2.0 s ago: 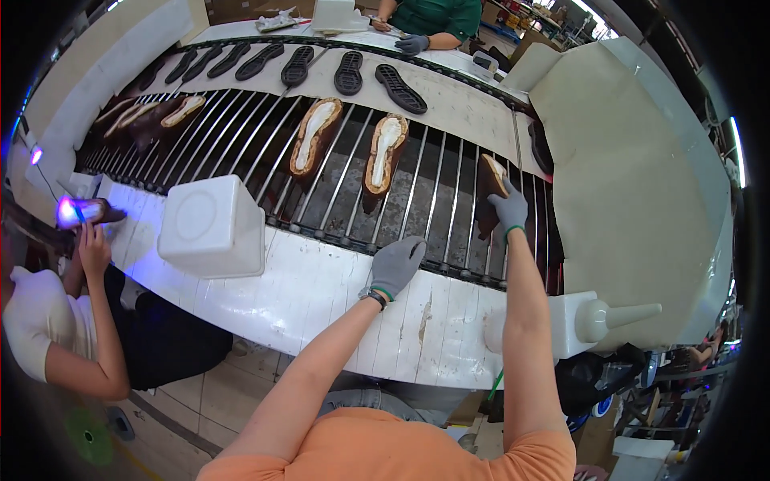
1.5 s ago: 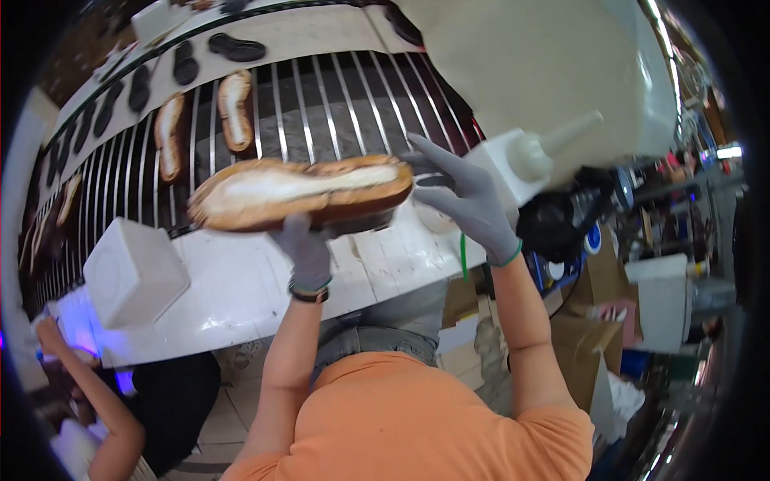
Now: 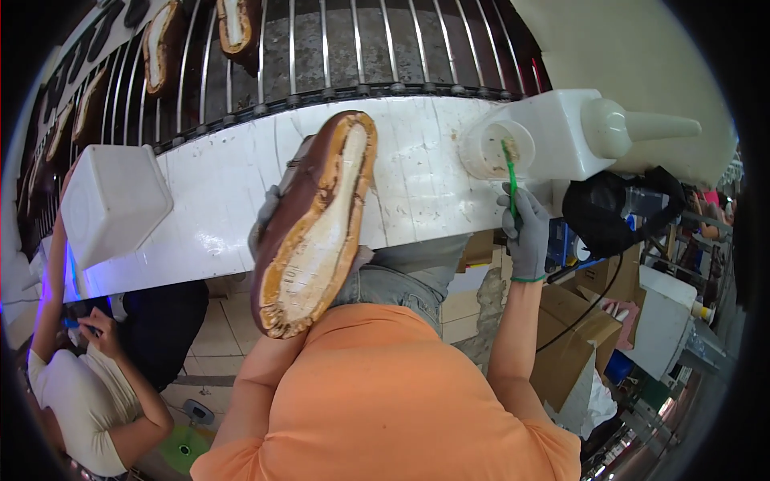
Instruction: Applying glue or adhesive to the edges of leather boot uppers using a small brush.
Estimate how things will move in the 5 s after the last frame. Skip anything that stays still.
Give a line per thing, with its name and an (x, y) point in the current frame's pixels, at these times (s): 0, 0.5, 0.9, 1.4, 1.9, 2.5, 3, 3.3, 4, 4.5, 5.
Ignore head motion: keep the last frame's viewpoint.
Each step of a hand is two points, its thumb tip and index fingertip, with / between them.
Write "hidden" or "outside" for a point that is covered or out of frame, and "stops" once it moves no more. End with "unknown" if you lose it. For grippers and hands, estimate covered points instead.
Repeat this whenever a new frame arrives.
brown leather boot upper: (315, 222) (345, 223) (348, 224) (348, 221) (343, 224) (347, 223) (346, 220) (348, 218) (358, 238) (363, 167) (376, 141)
green glue brush: (513, 180) (399, 252) (400, 218) (409, 136) (408, 149) (394, 248) (404, 226) (375, 318) (402, 289) (402, 154) (447, 60)
left hand: (371, 258)/(344, 205) (390, 249)/(313, 212) (390, 249)/(312, 222) (400, 247)/(310, 226) (401, 247)/(305, 235) (369, 230)/(325, 228) (381, 228)/(317, 209) (389, 229)/(326, 202) (387, 244)/(364, 193) (349, 250)/(382, 156) (345, 219)/(394, 144)
right hand: (520, 191)/(507, 185) (420, 265)/(411, 239) (416, 235)/(414, 212) (434, 155)/(433, 142) (435, 164)/(430, 153) (420, 258)/(411, 239) (421, 255)/(418, 242) (407, 308)/(393, 293) (430, 284)/(425, 258) (447, 160)/(442, 129) (479, 101)/(477, 70)

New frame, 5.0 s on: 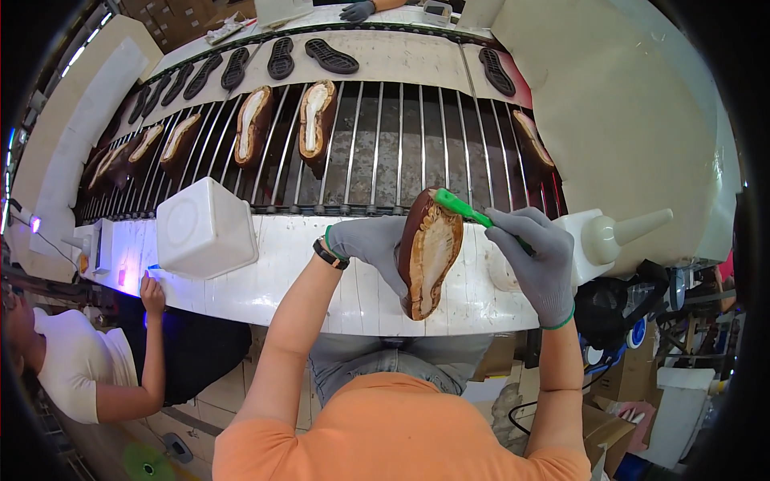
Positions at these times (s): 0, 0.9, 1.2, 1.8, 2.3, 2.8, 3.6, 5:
brown leather boot upper: (430, 253) (379, 220) (379, 259) (415, 302) (425, 301) (429, 298) (429, 307) (424, 307)
green glue brush: (475, 215) (530, 286) (520, 283) (458, 302) (466, 252) (478, 225) (469, 274) (462, 276)
left hand: (403, 301)/(440, 256) (355, 215)/(368, 199) (352, 227)/(393, 235) (399, 264)/(421, 269) (430, 293)/(410, 243) (439, 309)/(416, 238) (420, 290)/(419, 246) (408, 253)/(425, 259)
right hand: (494, 232)/(494, 213) (533, 301)/(537, 295) (526, 297)/(529, 289) (470, 311)/(465, 295) (478, 269)/(475, 254) (491, 241)/(488, 228) (488, 279)/(480, 264) (480, 290)/(476, 280)

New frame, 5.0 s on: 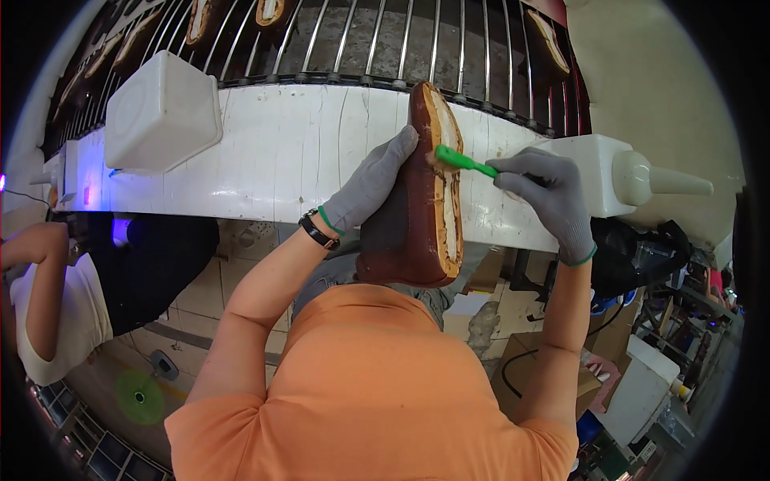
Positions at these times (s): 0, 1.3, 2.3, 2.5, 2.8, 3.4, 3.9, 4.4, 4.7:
brown leather boot upper: (421, 198) (420, 248) (424, 256) (421, 258) (415, 261) (369, 169) (373, 180) stops
green glue brush: (475, 166) (467, 240) (460, 193) (476, 218) (488, 221) (496, 126) (447, 158) (440, 195) (436, 156)
left hand: (409, 125)/(427, 140) (449, 188)/(476, 202) (459, 244)/(484, 257) (431, 245)/(466, 264) (442, 212)/(464, 244) (394, 178)/(365, 140) (378, 186)/(352, 171) stops
right hand: (497, 188)/(493, 174) (504, 230)/(489, 205) (492, 200)/(480, 180) (495, 211)/(482, 189) (508, 202)/(495, 186) (500, 152)/(494, 146) (465, 165)/(461, 163) (457, 196)/(451, 194) (456, 179)/(452, 174)

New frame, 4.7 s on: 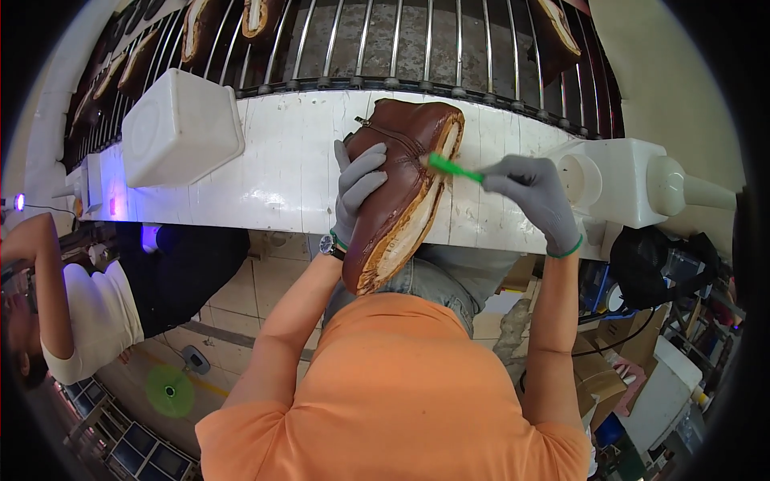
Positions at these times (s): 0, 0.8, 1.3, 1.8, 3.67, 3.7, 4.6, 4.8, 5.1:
brown leather boot upper: (401, 192) (398, 198) (403, 194) (398, 192) (383, 163) (392, 164) (388, 18) stops
green glue brush: (464, 172) (430, 168) (572, 144) (469, 149) (563, 226) stops
left hand: (410, 196)/(381, 182) (409, 196)/(386, 183) (408, 195)/(386, 183) (406, 189)/(376, 180) (303, 149)/(341, 123) (311, 146)/(354, 122) (179, 367)/(298, 212) (164, 217)/(269, 91) (120, 107)/(158, 68)
right hand: (487, 189)/(482, 183) (459, 180)/(437, 105) (532, 160)/(506, 103) (482, 170)/(481, 154) (508, 247)/(537, 223) (487, 255)/(515, 221) (372, 104)/(409, 62) (339, 207)/(339, 166) (335, 221)/(329, 185)

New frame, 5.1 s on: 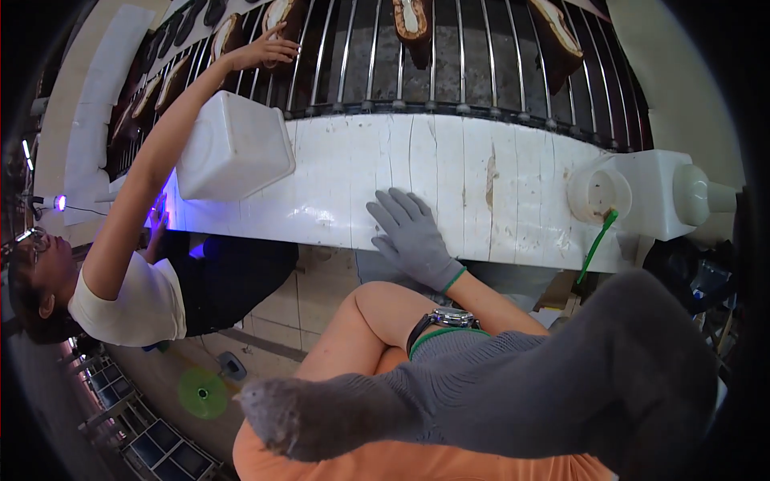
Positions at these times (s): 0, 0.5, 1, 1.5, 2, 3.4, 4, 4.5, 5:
left hand: (170, 128)/(204, 92) (149, 69)/(153, 60) (258, 40)/(265, 30) (385, 61)/(396, 51) (485, 131)/(497, 121) (444, 319)/(437, 298) (440, 329)/(436, 312) (452, 313)/(441, 303) (564, 146)/(555, 132)

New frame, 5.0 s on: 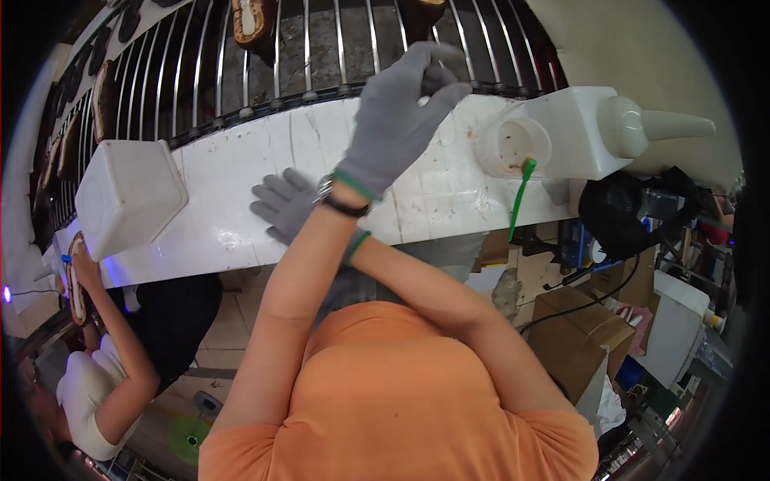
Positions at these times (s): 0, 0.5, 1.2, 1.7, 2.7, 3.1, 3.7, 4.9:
left hand: (462, 105)/(450, 92) (432, 159)/(436, 144) (439, 159)/(442, 144) (432, 154)/(434, 148) (481, 211)/(479, 208) (484, 166)/(476, 160) (481, 216)/(479, 206) (479, 154)/(470, 146)

